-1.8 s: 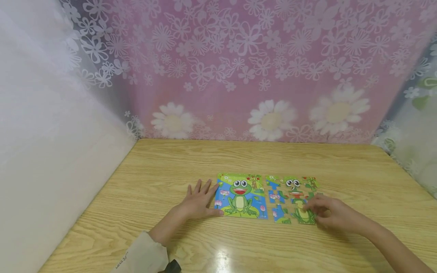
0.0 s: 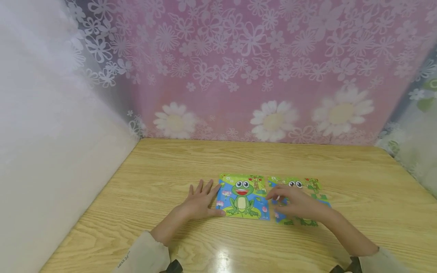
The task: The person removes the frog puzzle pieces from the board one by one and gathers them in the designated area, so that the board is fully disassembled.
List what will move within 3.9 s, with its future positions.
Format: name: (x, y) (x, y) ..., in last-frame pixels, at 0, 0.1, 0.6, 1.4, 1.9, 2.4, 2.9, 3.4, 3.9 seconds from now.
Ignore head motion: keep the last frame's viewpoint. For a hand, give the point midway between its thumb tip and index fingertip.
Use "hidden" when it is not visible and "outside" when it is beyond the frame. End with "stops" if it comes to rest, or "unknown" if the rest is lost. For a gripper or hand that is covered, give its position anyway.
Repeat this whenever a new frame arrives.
blue and green corner puzzle piece: (260, 212) (260, 212) (260, 212) (259, 210) (260, 203) (281, 201) (310, 204) (327, 213) (330, 218)
right hand: (274, 204) (270, 203) (262, 209) (262, 208) (265, 203) (285, 200) (311, 204) (331, 212) (335, 218)

